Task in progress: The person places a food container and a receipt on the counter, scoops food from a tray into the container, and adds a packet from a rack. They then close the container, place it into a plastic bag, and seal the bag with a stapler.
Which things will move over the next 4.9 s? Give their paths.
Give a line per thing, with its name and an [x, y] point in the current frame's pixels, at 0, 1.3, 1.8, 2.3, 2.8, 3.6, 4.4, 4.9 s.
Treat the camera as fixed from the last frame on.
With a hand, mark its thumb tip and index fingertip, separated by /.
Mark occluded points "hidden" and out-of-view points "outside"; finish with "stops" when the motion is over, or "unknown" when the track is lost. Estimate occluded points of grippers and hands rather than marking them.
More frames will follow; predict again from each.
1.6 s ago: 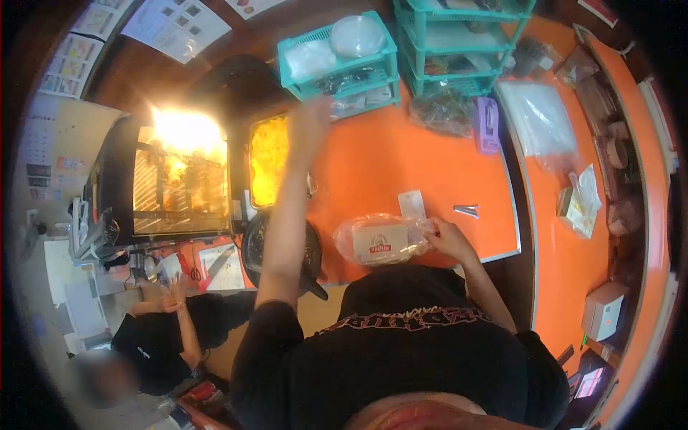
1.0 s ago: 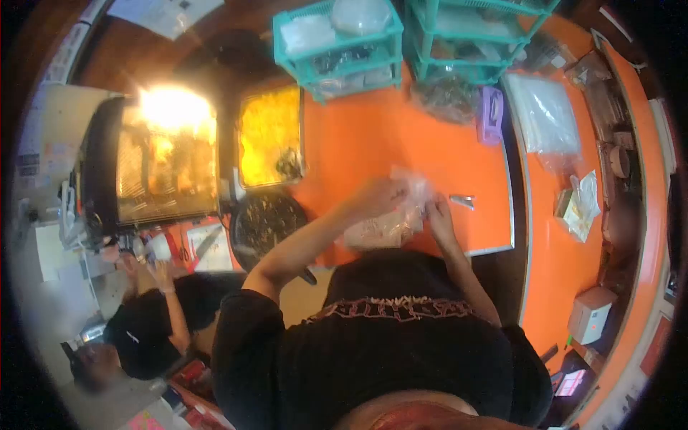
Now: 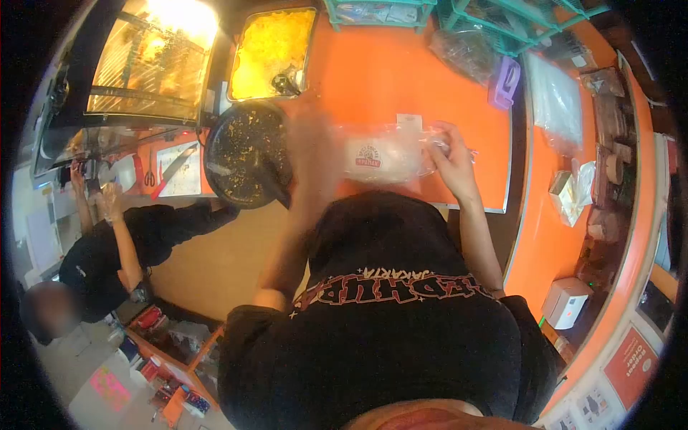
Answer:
paper food box with red logo: [378, 157] [374, 170] [361, 155] [368, 154] [396, 150] [494, 141] [480, 150] [480, 143]
clear plastic bag: [392, 155] [376, 166] [385, 155] [387, 144] [425, 130] [499, 143] [489, 152] [484, 140]
left hand: [347, 135]/[339, 129] [381, 165]/[383, 136] [404, 156]/[401, 132] [321, 120]/[310, 107] [390, 153]/[382, 130] [548, 85]/[546, 79] [575, 66]/[575, 63] [487, 154]/[488, 149]
right hand: [430, 145]/[434, 125] [377, 168]/[364, 123] [374, 150]/[377, 130] [376, 131]/[373, 123] [434, 109]/[417, 103] [500, 136]/[496, 127] [489, 151]/[483, 143] [492, 139]/[490, 135]

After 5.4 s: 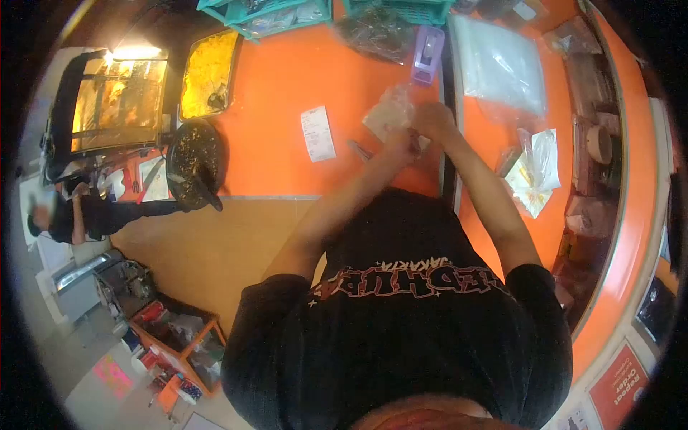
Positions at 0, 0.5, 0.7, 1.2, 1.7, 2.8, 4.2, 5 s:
paper food box with red logo: [389, 120] [382, 129] [385, 130] [390, 127] [392, 125] [406, 123] [417, 141] [417, 141]
clear plastic bag: [393, 114] [404, 122] [411, 123] [413, 126] [414, 126] [424, 127] [422, 128] [420, 140]
white paper receipt: [317, 134] [317, 134] [317, 134] [317, 134] [317, 134] [317, 134] [317, 119] [373, 137]
left hand: [413, 124]/[414, 125] [403, 132]/[400, 133] [393, 118]/[389, 121] [401, 127]/[401, 127] [401, 123]/[399, 123] [404, 127]/[405, 125] [335, 114]/[316, 112] [369, 131]/[368, 127]
right hand: [410, 120]/[420, 122] [409, 120]/[413, 111] [411, 121]/[414, 117] [421, 118]/[415, 124] [413, 120]/[407, 125] [426, 118]/[422, 115] [430, 130]/[434, 117] [392, 124]/[399, 121]

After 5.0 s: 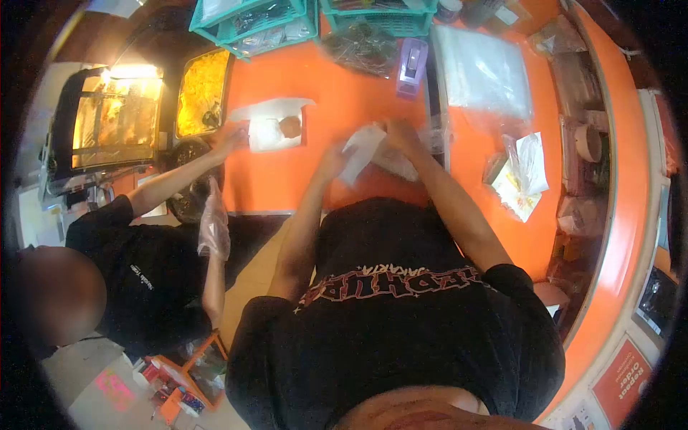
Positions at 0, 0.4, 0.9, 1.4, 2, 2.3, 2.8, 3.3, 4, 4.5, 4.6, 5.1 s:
paper food box with red logo: [394, 159] [394, 159] [394, 159] [394, 159] [394, 159] [404, 177] [469, 196] [508, 250] stops
clear plastic bag: [406, 153] [411, 160] [414, 171] [417, 173] [413, 172] [416, 175] [479, 208] [508, 257] stops
white paper receipt: [361, 152] [372, 155] [378, 164] [378, 175] [381, 177] [389, 173] [467, 202] [506, 254] stops
small metal stapler: hidden hidden [349, 153] [379, 154] [382, 158] [339, 154] [331, 162] [323, 169] [323, 169] [323, 169] [323, 169] [371, 156]
paper food box with red logo: [275, 127] [275, 127] [275, 127] [275, 127] [275, 127] [275, 127] [275, 127] [278, 125] [296, 125] stops
left hand: [356, 146]/[355, 142] [354, 155]/[354, 149] [351, 161]/[350, 152] [372, 157]/[377, 151] [377, 165]/[378, 153] [340, 152]/[341, 151] [331, 155]/[329, 151] [294, 143]/[288, 139] [288, 176]/[286, 171] [325, 192]/[326, 186] [317, 194]/[319, 189] [297, 188]/[294, 179]
right hand: [379, 138]/[385, 135] [382, 139]/[389, 138] [385, 152]/[392, 150] [388, 154]/[390, 149] [393, 160]/[397, 154] [416, 172]/[419, 162] [505, 245]/[508, 233] [498, 231]/[508, 210] [402, 180]/[403, 168] [345, 178]/[333, 170] [340, 176]/[327, 169] [368, 157]/[366, 147]

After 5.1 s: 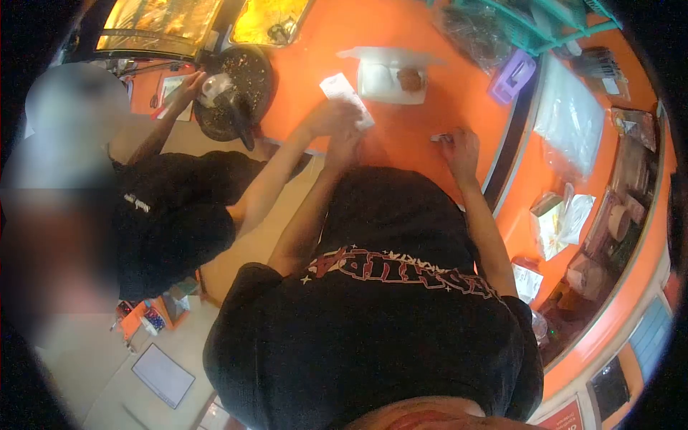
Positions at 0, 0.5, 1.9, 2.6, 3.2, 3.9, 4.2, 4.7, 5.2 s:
paper food box with red logo: [391, 77] [391, 63] [390, 85] [392, 88] stops
white paper receipt: [346, 100] [367, 118] [368, 127] [376, 131] stops
left hand: [359, 140]/[359, 129] [370, 138]/[366, 119] [353, 119]/[362, 109] [362, 137]/[363, 127] [329, 129]/[327, 128] stops
right hand: [445, 140]/[449, 130] [406, 95]/[405, 90] [405, 102]/[405, 100] [402, 114]/[400, 111] [418, 143]/[420, 130] [440, 155]/[456, 135] [441, 153]/[458, 134] [440, 152]/[458, 131] [440, 154]/[449, 139]

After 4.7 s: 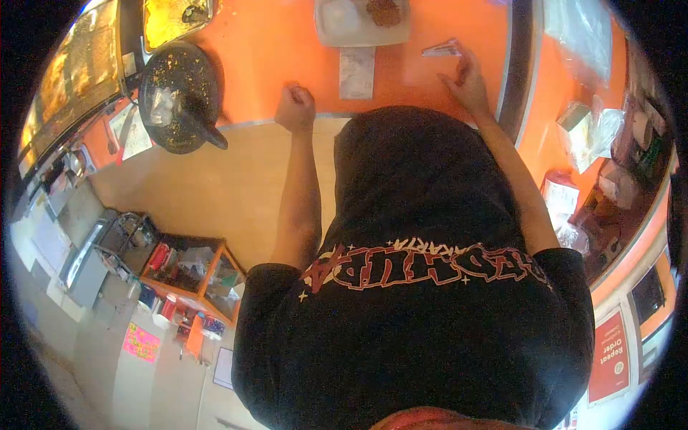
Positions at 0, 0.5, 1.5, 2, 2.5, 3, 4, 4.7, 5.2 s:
orange sauce packet: hidden hidden hidden hidden hidden hidden [344, 13] [361, 15] [345, 33]
red sauce packet: hidden hidden hidden hidden hidden hidden hidden outside [402, 24]
dark condiment sachet: hidden hidden hidden hidden hidden hidden hidden [461, 25] [430, 55]
left hand: [298, 87]/[297, 88] [298, 87]/[297, 88] [300, 88]/[299, 89] [299, 89]/[296, 90] [299, 89]/[296, 89] [312, 51]/[309, 47] [343, 21]/[349, 20] [354, 31]/[359, 13] [331, 3]/outside
right hand: [443, 74]/[458, 45] [442, 75]/[448, 55] unknown

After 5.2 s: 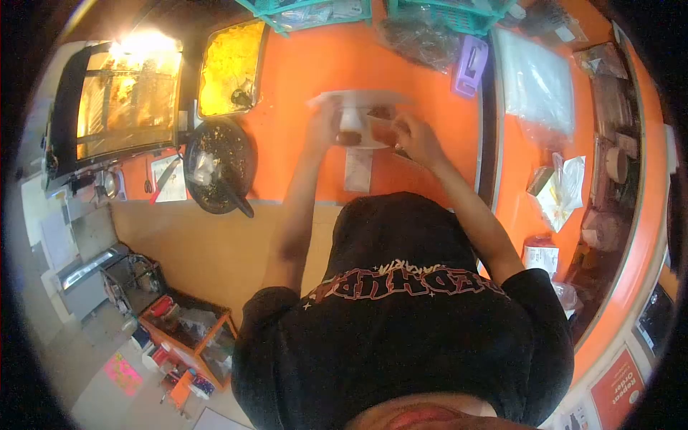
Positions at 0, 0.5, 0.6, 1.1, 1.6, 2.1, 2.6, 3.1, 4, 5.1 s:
red sauce packet: [384, 132] [373, 128] [375, 125] [376, 123] [377, 121] [378, 120] hidden hidden hidden hidden
dark condiment sachet: [403, 154] [383, 132] [380, 129] [375, 131] [374, 135] [375, 137] hidden hidden hidden hidden
left hand: [340, 113]/[340, 102] [322, 157]/[319, 151] [326, 160]/[323, 154] [360, 139]/[358, 132] [367, 128]/[372, 120] [315, 105]/[309, 97] [334, 139]/[326, 132] [333, 136]/[333, 132] [345, 138]/[331, 127] [352, 150]/[359, 129]
right hand: [395, 126]/[397, 124] [366, 130]/[369, 118] [371, 131]/[373, 116] [375, 132]/[380, 120] [410, 131]/[414, 121] [399, 116]/[404, 102] [399, 126]/[398, 117] [390, 120]/[392, 128] [387, 117]/[389, 115] [382, 130]/[383, 105]

